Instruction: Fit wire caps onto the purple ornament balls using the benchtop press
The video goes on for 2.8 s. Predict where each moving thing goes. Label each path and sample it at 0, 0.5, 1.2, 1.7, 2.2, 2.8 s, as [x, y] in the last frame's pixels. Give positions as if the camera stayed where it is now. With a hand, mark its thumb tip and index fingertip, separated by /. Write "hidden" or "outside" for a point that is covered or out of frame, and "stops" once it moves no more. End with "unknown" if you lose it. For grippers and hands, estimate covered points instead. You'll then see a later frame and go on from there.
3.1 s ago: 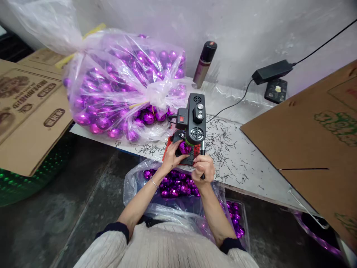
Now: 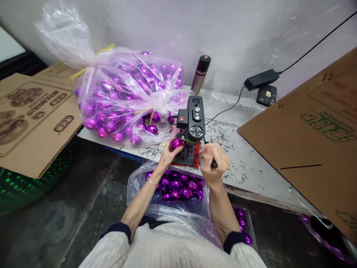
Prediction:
purple ornament ball: [176, 144] [183, 148] [186, 148] stops
black-handled press lever: [212, 159] [213, 158] [211, 160] [204, 163] [202, 165] [200, 164]
left hand: [182, 145]/[176, 137] [188, 155]/[182, 142] stops
right hand: [205, 149]/[199, 157] [207, 149]/[201, 157] [206, 151]/[199, 158] [201, 159]/[195, 164] [200, 164]/[194, 166] [198, 163]/[193, 166]

